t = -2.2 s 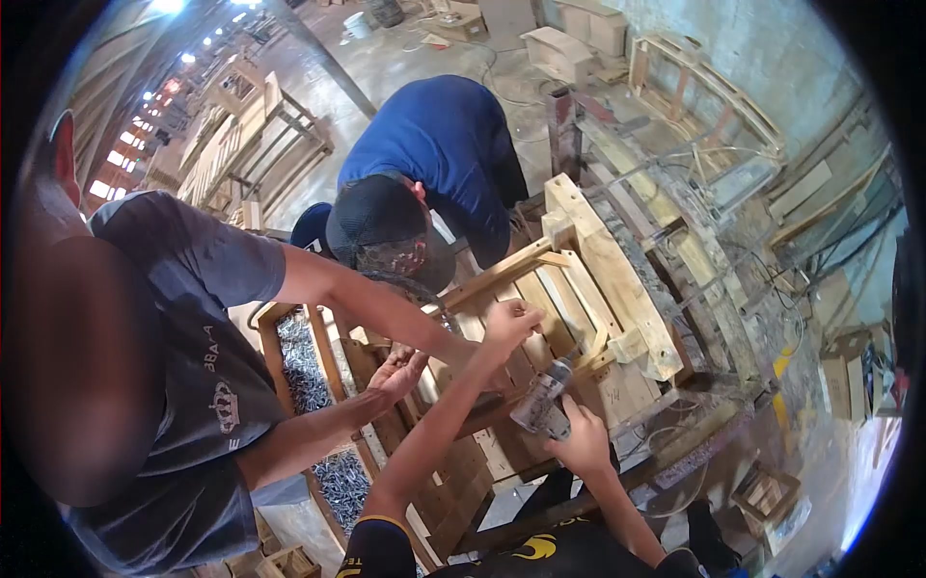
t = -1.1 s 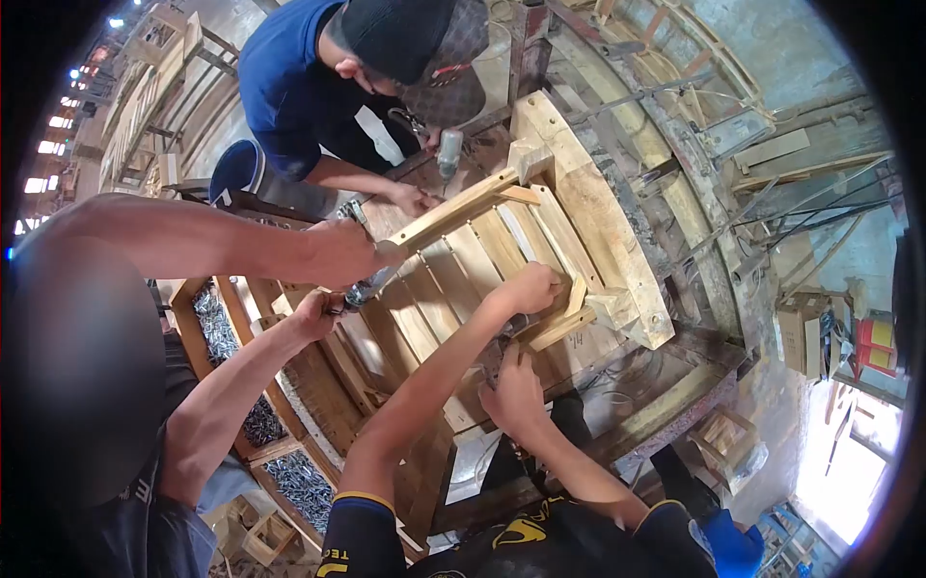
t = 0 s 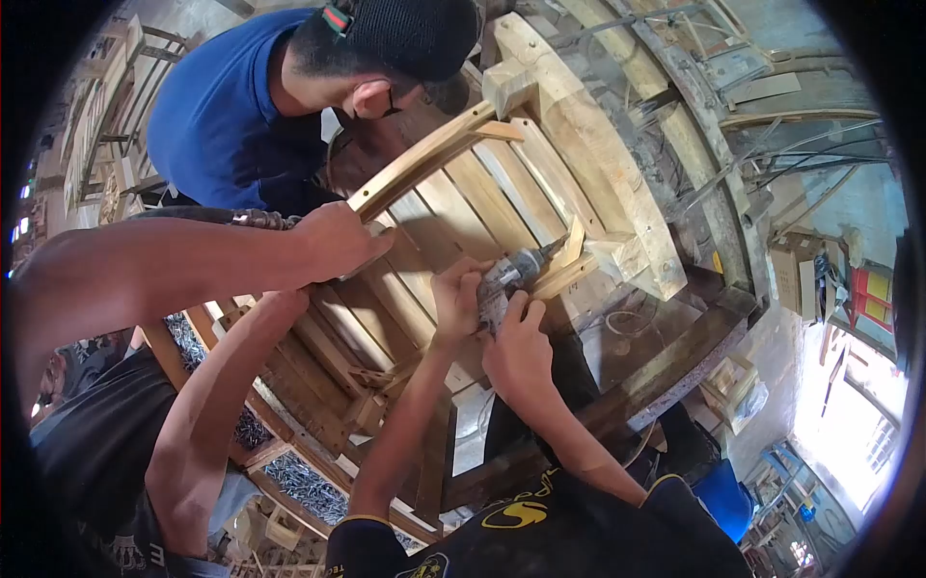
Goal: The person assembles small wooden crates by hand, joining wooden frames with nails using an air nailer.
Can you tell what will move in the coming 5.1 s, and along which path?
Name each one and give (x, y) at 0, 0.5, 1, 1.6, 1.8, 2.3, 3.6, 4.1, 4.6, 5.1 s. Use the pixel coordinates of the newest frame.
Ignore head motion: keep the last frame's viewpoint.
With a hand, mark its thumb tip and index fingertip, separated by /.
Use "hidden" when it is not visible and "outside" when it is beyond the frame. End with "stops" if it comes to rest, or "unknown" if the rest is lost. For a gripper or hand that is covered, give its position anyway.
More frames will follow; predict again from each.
silver pneumatic driver with air hose: (509, 282) (512, 269) (514, 269) (517, 265) (519, 265) (541, 353) (586, 154) (574, 153) (578, 142) (547, 147)
left hand: (477, 272)/(490, 269) (473, 267)/(482, 268) (469, 267)/(475, 274) (471, 264)/(478, 269) (470, 266)/(476, 272) (442, 349)/(454, 351) (541, 233)/(553, 230) (549, 229)/(553, 218) (548, 227)/(557, 211) (559, 236)/(564, 215)
right hand: (487, 337)/(521, 297) (488, 334)/(526, 297) (488, 337)/(529, 291) (495, 331)/(522, 302) (495, 329)/(520, 306) (539, 416)/(555, 374) (595, 187)/(559, 119) (578, 193)/(531, 115) (583, 181)/(530, 104) (553, 175)/(499, 125)

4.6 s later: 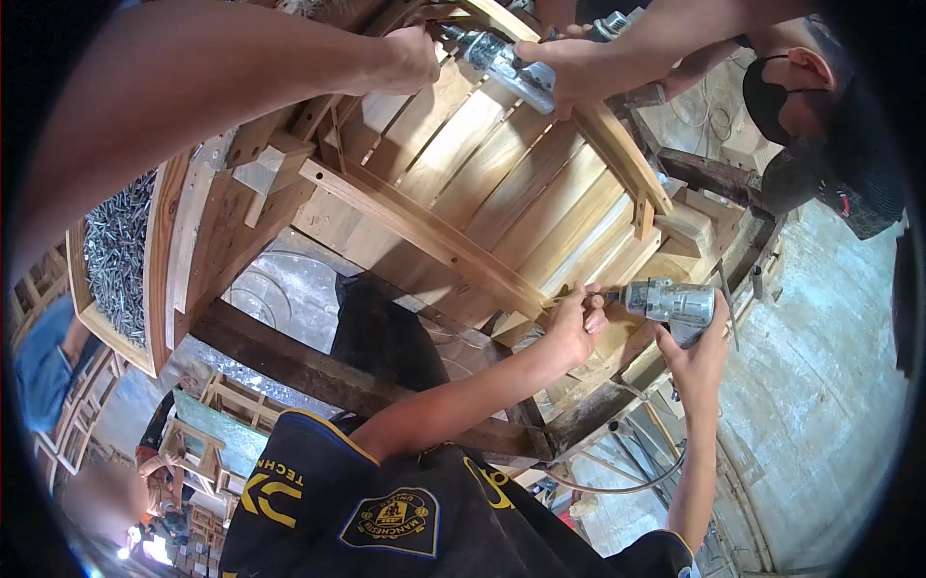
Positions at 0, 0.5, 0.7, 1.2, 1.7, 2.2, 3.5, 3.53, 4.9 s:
silver pneumatic driver with air hose: (670, 303) (652, 272) (638, 258) (611, 243) (606, 249) (677, 386) (566, 413) stops
left hand: (576, 283)/(595, 288) (565, 293)/(592, 295) (562, 293)/(592, 293) (500, 225)/(501, 215) (497, 222)/(494, 219) (502, 231)/(500, 228) (500, 233)/(476, 229) (498, 230)/(475, 227) (513, 239)/(494, 239)
right hand: (665, 329)/(718, 285) (656, 299)/(687, 248) (648, 282)/(666, 228) (629, 266)/(653, 253) (628, 276)/(655, 271) (670, 445)/(719, 430) (744, 355)/(756, 348) (755, 335)/(765, 330) (773, 232)/(786, 238)

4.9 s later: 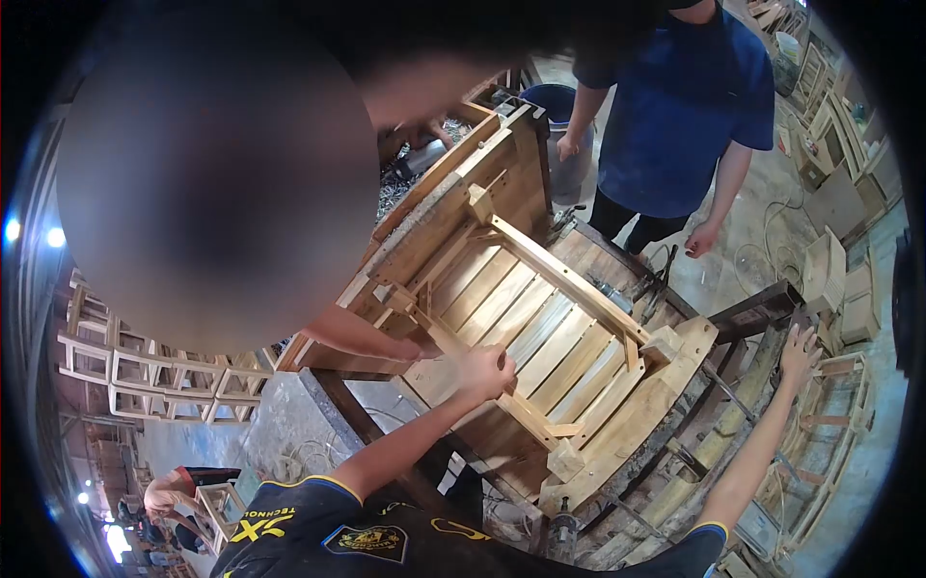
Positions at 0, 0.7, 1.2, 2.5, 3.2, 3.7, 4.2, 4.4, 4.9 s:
slatted wooden crate frame: (528, 329) (528, 329) (552, 404) (520, 406) (578, 360) (515, 340) (522, 339) (543, 333) (572, 336)
left hand: (510, 359)/(502, 362) (511, 369)/(504, 359) (502, 367)/(503, 354) (508, 359)/(509, 352) (514, 366)/(512, 360) (482, 383)/(487, 380) (502, 323)/(510, 309) (565, 261)/(564, 235) (587, 302)/(580, 280)
right hand: (792, 329)/(812, 327) (790, 327)/(798, 332) (763, 377)/(775, 373) (424, 436)/(450, 417) (417, 477)/(439, 484) (410, 477)/(431, 471) (482, 390)/(472, 384) (497, 375)/(491, 378) (520, 384)/(520, 381)

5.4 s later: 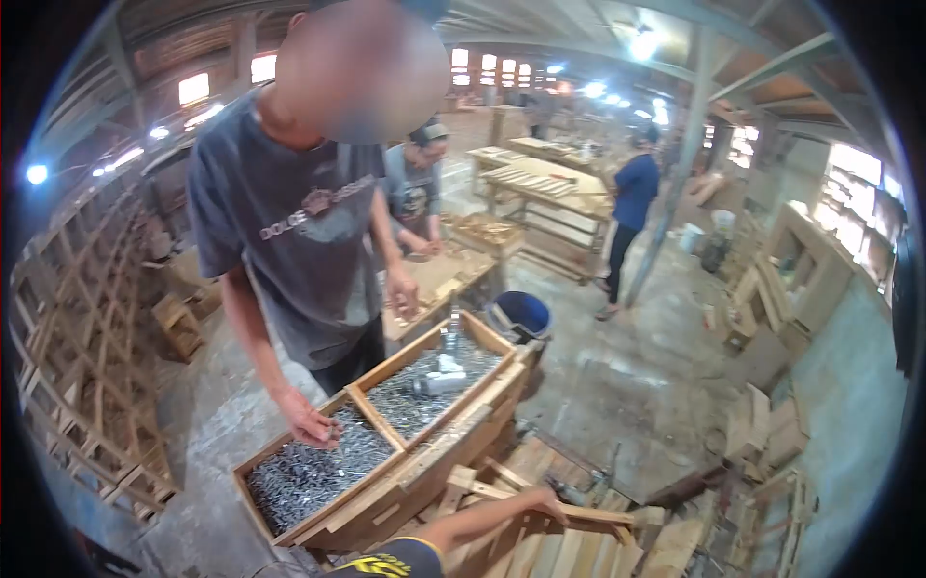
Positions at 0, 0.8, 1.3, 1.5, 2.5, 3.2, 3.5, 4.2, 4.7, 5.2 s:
slatted wooden crate frame: (550, 542) outside hidden hidden hidden hidden outside (200, 572) (208, 557) (220, 577)
left hand: (566, 527)/(548, 516) outside/(494, 573) unknown
right hand: (521, 567)/(518, 565) outside unknown

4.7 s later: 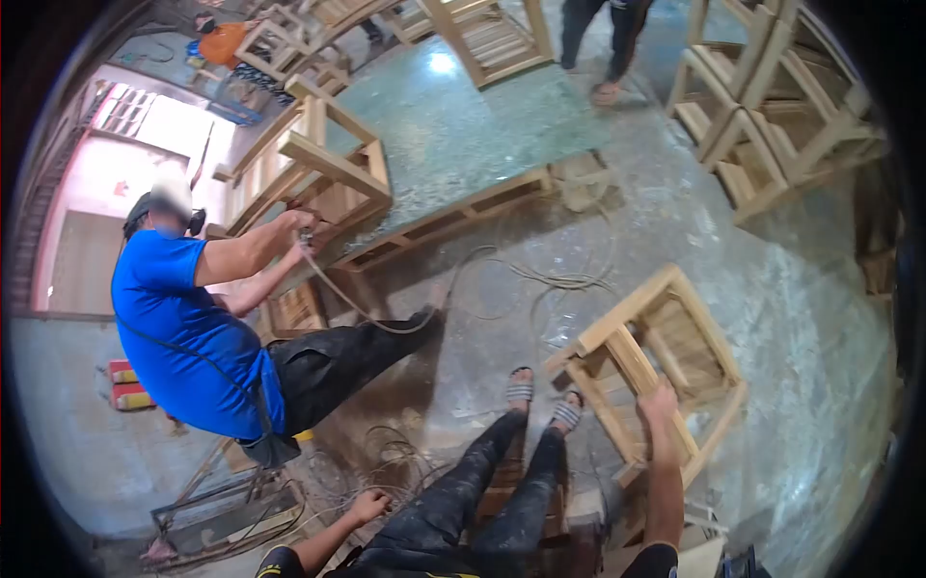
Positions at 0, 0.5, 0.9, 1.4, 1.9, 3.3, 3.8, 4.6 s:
slatted wooden crate frame: (651, 383) (613, 334) (600, 354) (576, 388) (553, 426) hidden hidden hidden
right hand: (643, 399)/(658, 382) (600, 371)/(609, 366) unknown

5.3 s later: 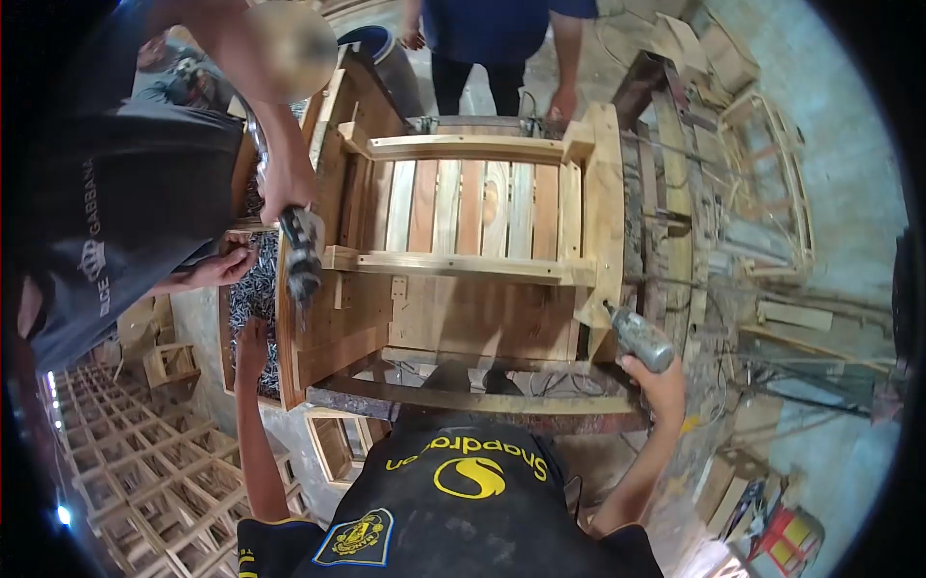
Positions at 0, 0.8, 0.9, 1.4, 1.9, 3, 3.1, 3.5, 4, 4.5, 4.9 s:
silver pneumatic driver with air hose: (642, 340) (638, 344) (638, 344) (638, 344) (638, 344) (535, 346) (542, 304) (533, 301) (529, 317) (540, 325) (532, 315)
left hand: (264, 323)/(260, 328) (224, 355)/(229, 355) (225, 359)/(230, 358) (241, 360)/(242, 347) (261, 347)/(268, 358) (473, 241)/(482, 245) (465, 263)/(474, 268) (457, 284)/(464, 289) (468, 299)/(474, 302) (462, 297)/(467, 307) (451, 307)/(451, 314)
right hand: (627, 364)/(647, 333) (537, 284)/(543, 287) (535, 287)/(535, 288) (515, 128)/(537, 130) (653, 234)/(666, 224) (557, 332)/(543, 326) (565, 297)/(549, 295) (556, 293)/(544, 293) (556, 310)/(540, 302) (562, 324)/(545, 314) (558, 310)/(546, 301)

